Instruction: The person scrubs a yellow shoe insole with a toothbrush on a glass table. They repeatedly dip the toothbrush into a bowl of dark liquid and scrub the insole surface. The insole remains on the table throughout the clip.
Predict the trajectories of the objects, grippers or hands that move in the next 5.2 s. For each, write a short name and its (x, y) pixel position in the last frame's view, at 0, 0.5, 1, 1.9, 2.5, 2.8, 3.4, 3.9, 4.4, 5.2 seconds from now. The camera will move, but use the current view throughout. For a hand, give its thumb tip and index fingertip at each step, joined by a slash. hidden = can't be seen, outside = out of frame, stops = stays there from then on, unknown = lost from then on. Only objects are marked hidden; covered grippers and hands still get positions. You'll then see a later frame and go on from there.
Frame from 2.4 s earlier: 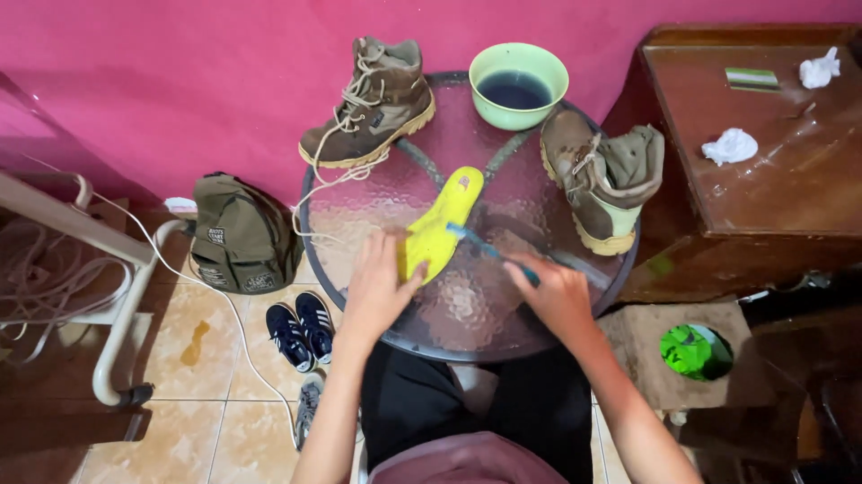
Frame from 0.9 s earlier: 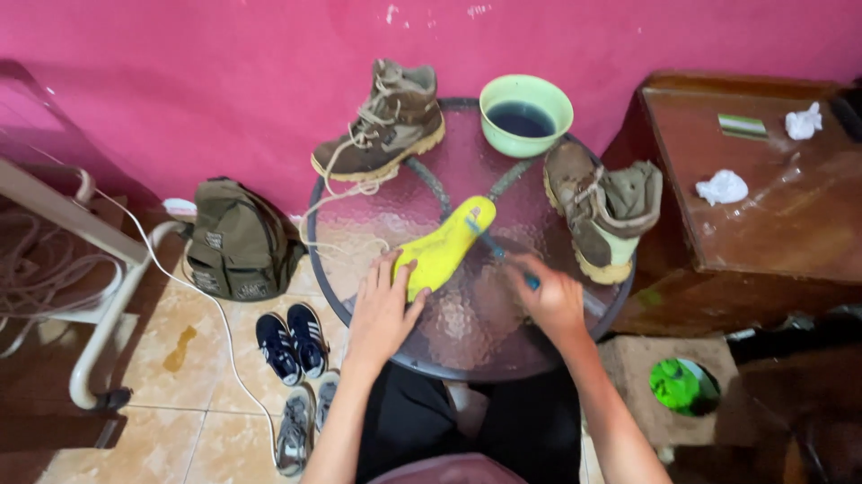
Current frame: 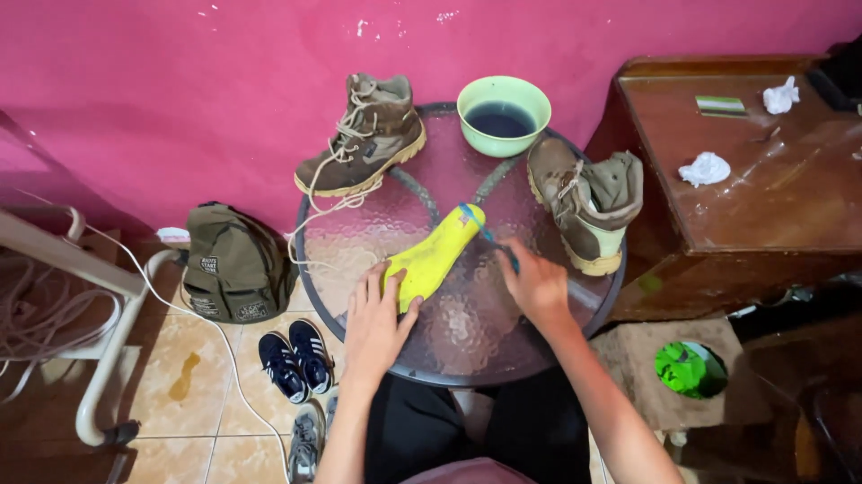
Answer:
blue toothbrush: (490, 238) (490, 245) (471, 272) (481, 269) (480, 272) (483, 265) (467, 268) (460, 256) (486, 219) (487, 231)
right hand: (499, 256)/(502, 246) (503, 268)/(505, 260) (480, 289)/(482, 283) (494, 282)/(495, 275) (487, 277)/(491, 271) (493, 274)/(495, 268) (480, 279)/(486, 272) (473, 270)/(479, 270) (498, 232)/(500, 230) (503, 245)/(501, 237)

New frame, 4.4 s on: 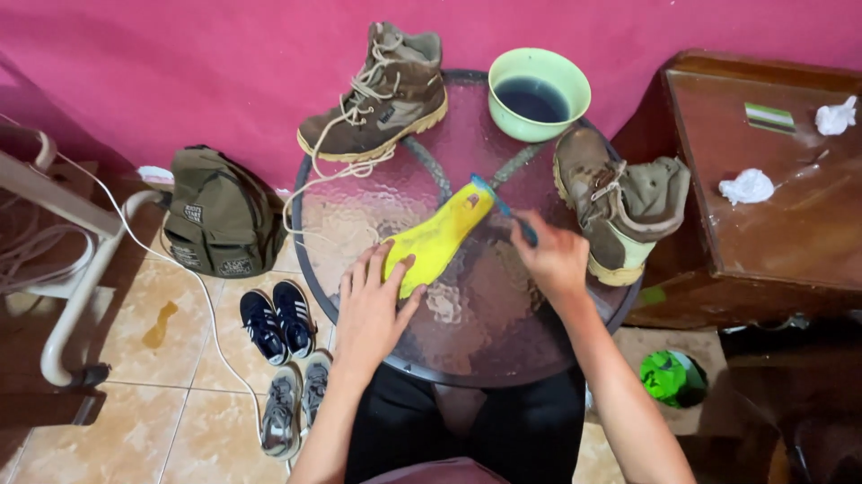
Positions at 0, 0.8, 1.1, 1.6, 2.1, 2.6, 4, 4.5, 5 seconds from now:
blue toothbrush: (505, 208) (504, 223) (500, 223) (501, 213) (500, 212) (503, 212) (480, 239) (502, 216) (455, 257)
right hand: (516, 224)/(518, 223) (519, 240)/(518, 231) (514, 244)/(515, 234) (514, 231)/(516, 226) (513, 231)/(515, 224) (517, 228)/(516, 221) (493, 256)/(495, 245) (514, 231)/(519, 223) (468, 279)/(470, 273)

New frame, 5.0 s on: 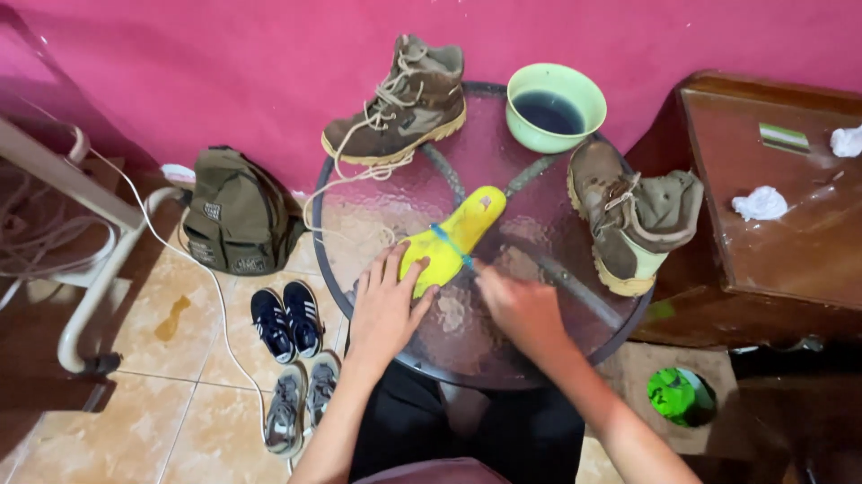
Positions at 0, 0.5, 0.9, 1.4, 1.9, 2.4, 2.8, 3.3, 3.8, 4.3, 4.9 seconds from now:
blue toothbrush: (467, 261) (497, 237) (502, 242) (486, 252) (523, 233) (515, 240) (482, 280) (517, 256) (507, 253) (473, 267) (449, 286)
left hand: (436, 288)/(427, 263) (436, 288)/(411, 266) (430, 285)/(409, 269) (431, 284)/(418, 257) (430, 283)/(420, 263) (429, 282)/(421, 260) (432, 286)/(424, 264) (429, 284)/(421, 262) (432, 286)/(424, 263) (435, 282)/(410, 260) (435, 284)/(399, 244)
right hand: (479, 283)/(481, 276) (514, 263)/(516, 245) (515, 266)/(513, 252) (493, 278)/(498, 267) (531, 258)/(533, 247) (527, 272)/(528, 256) (492, 311)/(503, 302) (537, 281)/(539, 265) (520, 276)/(525, 261) (485, 283)/(487, 270) (461, 305)/(463, 288)

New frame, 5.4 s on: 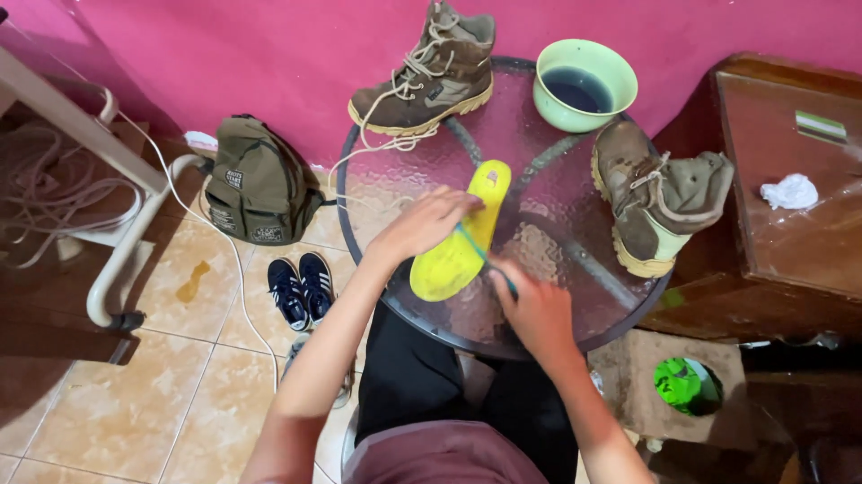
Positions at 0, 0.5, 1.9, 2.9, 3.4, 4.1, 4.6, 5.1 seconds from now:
blue toothbrush: (486, 259) (483, 261) (478, 285) (479, 290) (499, 279) (512, 264) (501, 271) (503, 257)
left hand: (469, 204)/(480, 208) (484, 220)/(481, 214) (481, 236)/(480, 216) (481, 236)/(482, 218) (483, 237)/(484, 220) (501, 204)/(489, 211) (486, 202)/(483, 207) (442, 263)/(435, 245)
right hand: (490, 278)/(490, 263) (490, 277)/(490, 264) (489, 300)/(487, 292) (496, 305)/(492, 294) (517, 301)/(522, 289) (520, 284)/(522, 270) (508, 289)/(510, 278) (513, 270)/(514, 262)

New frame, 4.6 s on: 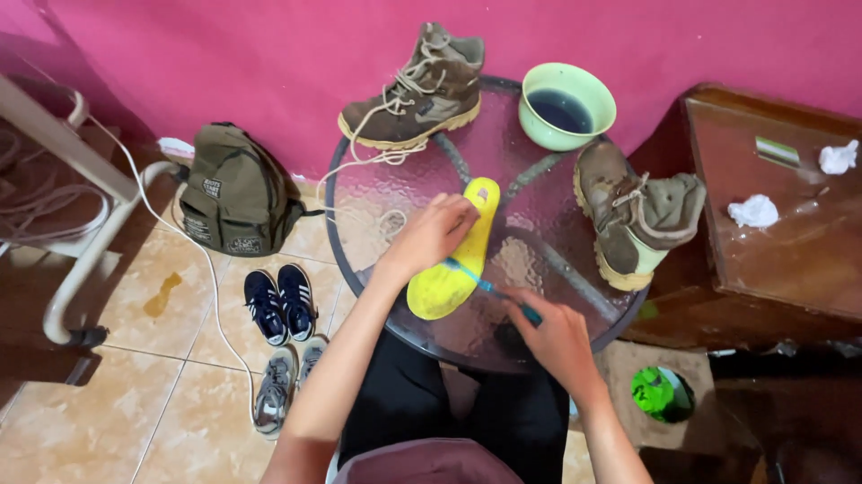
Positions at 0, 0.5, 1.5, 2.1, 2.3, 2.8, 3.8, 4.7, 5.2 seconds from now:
blue toothbrush: (490, 289) (492, 274) (496, 287) (503, 282) (488, 289) (473, 310) (496, 266) (521, 268) (496, 275)
left hand: (475, 221)/(472, 226) (432, 281)/(425, 263) (446, 248)/(452, 255) (455, 247)/(464, 239) (454, 241)/(463, 238) (455, 240)/(462, 237) (416, 269)/(424, 249) stops
right hand: (497, 306)/(499, 295) (502, 288)/(502, 280) (505, 315)/(507, 302) (520, 306)/(525, 292) (504, 309)/(500, 294) (490, 329)/(487, 316) (504, 286)/(506, 279) (527, 298)/(534, 287) (510, 305)/(508, 292)

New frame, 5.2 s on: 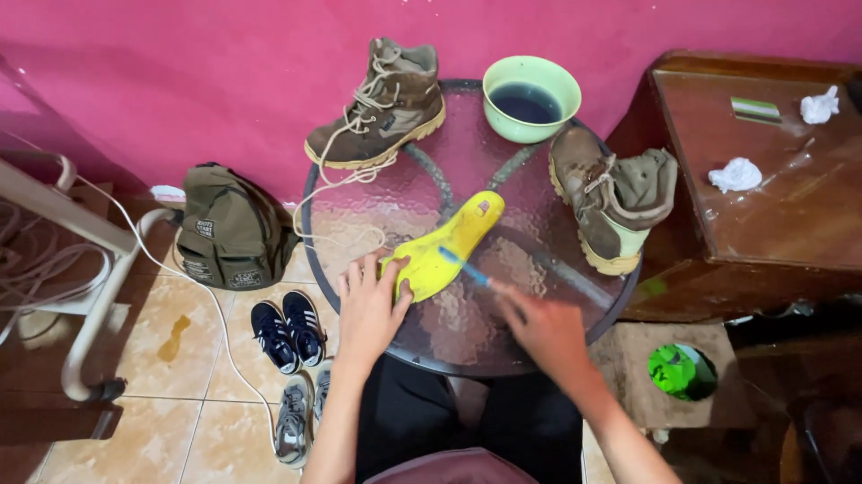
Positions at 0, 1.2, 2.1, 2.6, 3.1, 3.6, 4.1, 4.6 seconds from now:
blue toothbrush: (481, 278) (501, 238) (513, 235) (507, 242) (515, 227) (482, 249) (509, 224) (499, 236)
left hand: (403, 284)/(404, 267) (413, 288)/(430, 264) (415, 290)/(448, 266) (422, 286)/(440, 262) stops
right hand: (498, 307)/(495, 294) (508, 261)/(508, 249) (526, 256)/(523, 243) (523, 269)/(521, 255) (522, 246)/(522, 235) (502, 271)/(501, 265) (516, 238)/(514, 226) (508, 253)/(510, 242)

